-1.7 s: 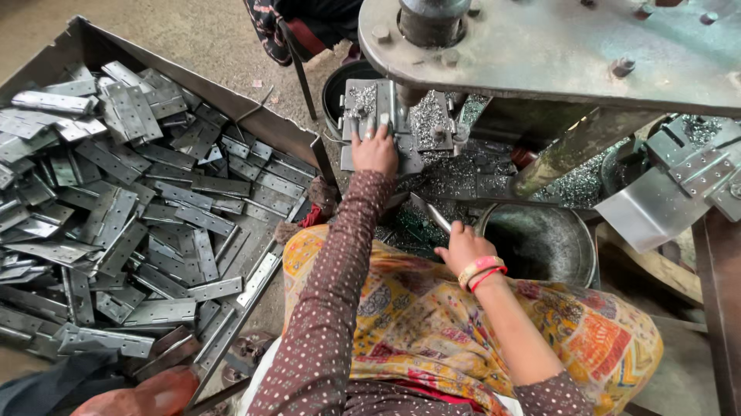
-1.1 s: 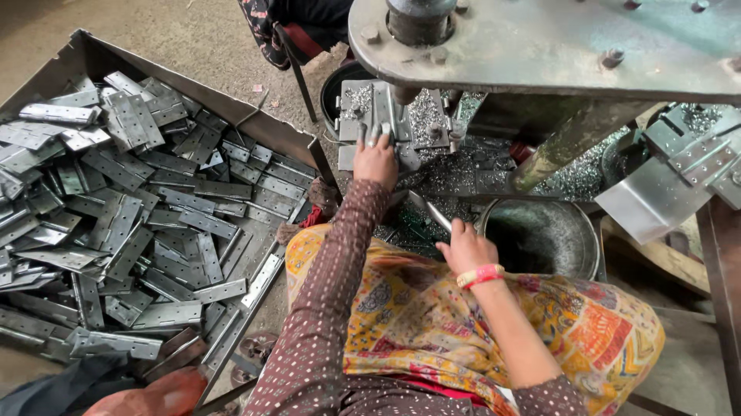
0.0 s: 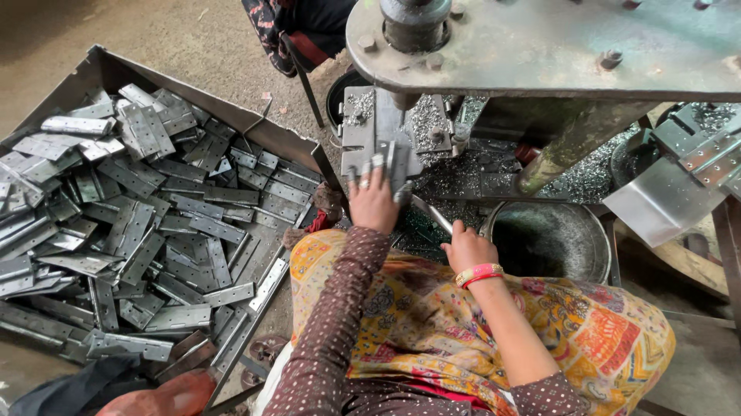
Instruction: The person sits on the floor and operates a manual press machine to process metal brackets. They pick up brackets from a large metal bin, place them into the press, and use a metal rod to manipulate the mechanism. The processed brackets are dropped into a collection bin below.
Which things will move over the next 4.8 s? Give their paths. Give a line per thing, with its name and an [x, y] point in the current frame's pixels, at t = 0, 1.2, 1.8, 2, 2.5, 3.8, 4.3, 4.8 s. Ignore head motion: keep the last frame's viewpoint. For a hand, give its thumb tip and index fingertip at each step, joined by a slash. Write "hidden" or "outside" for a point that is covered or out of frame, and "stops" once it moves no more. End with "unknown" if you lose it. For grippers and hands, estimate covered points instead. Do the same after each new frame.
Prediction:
steel hinge bracket: [390, 164] [392, 132] [390, 126] [393, 118] [392, 114] [390, 107] stops
left hand: [402, 190]/[384, 169] [392, 164]/[390, 155] [389, 165]/[389, 155] [396, 152]/[396, 150] [394, 151]/[394, 150] [345, 163]/[343, 149] [239, 205]/[245, 183] [248, 197]/[251, 193]
right hand: [442, 246]/[460, 234] [445, 273]/[462, 247] [441, 273]/[461, 246] [442, 248]/[463, 231] [446, 256]/[464, 236] [450, 258]/[468, 245] [459, 246]/[481, 237] [461, 247]/[485, 238]

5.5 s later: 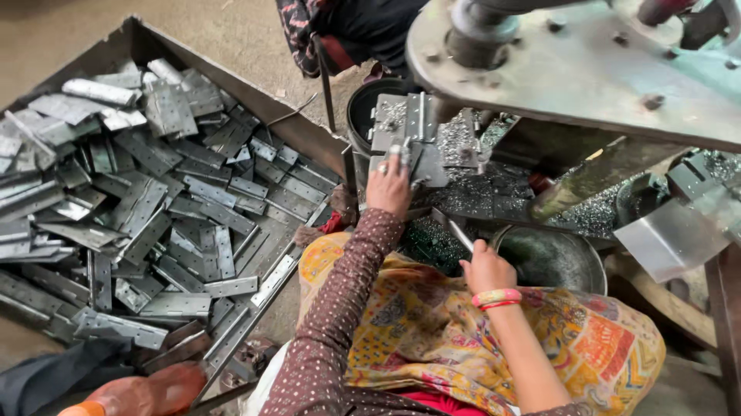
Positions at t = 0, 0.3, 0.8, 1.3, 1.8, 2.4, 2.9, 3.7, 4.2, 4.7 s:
metal lever rod: [454, 229] [457, 228] [442, 239] [445, 240] [452, 225] stops
steel hinge bracket: [404, 159] [425, 170] [421, 155] [421, 147] [422, 136] [422, 127] [423, 125] [408, 151] [425, 152] [429, 165]
left hand: [401, 180]/[401, 164] [426, 200]/[418, 185] [415, 177]/[413, 163] [418, 175]/[415, 167] [419, 162]/[417, 159] [417, 152]/[415, 149] [419, 158]/[415, 161] [415, 177]/[421, 158] [425, 180]/[419, 164] [436, 184]/[424, 173]
right hand: [461, 262]/[480, 254] [457, 261]/[480, 251] [450, 288]/[469, 269] [456, 280]/[472, 265] [455, 262]/[477, 248] [458, 268]/[478, 254] [459, 270]/[479, 258] [461, 254]/[478, 244] [460, 256]/[478, 246] [458, 263]/[477, 251]

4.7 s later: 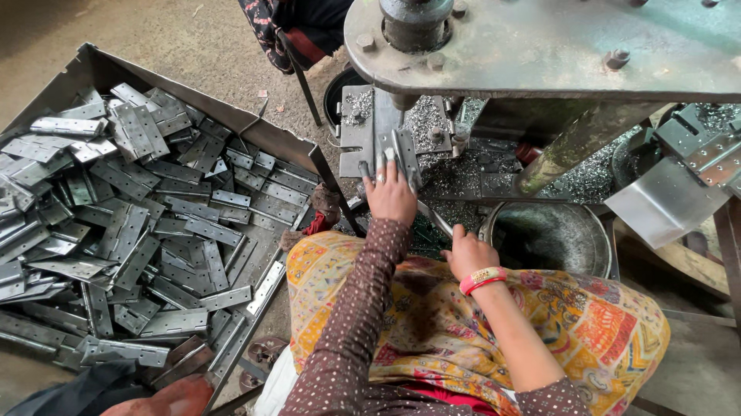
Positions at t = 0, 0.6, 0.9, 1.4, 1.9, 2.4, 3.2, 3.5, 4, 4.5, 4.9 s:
steel hinge bracket: [399, 158] [394, 142] [391, 133] [394, 123] [394, 117] [390, 106] stops
steel hinge bracket: hidden hidden hidden hidden hidden hidden [189, 257] [197, 253] [260, 201] [392, 162] [399, 158]
left hand: [410, 176]/[397, 166] [394, 173]/[389, 160] [392, 160]/[385, 152] [398, 153]/[396, 151] [395, 148]/[395, 149] [349, 177]/[338, 154] [225, 265]/[206, 260] [222, 262]/[191, 256] [264, 225]/[261, 204] [404, 190]/[383, 175] [400, 184]/[394, 170]
right hand: [443, 252]/[460, 238] [446, 265]/[463, 243] [444, 279]/[457, 252] [442, 268]/[463, 245] [447, 257]/[467, 240] [455, 258]/[473, 242] [464, 241]/[483, 228] [458, 244]/[477, 230] [451, 250]/[467, 240] [448, 250]/[467, 239] [448, 256]/[466, 241]

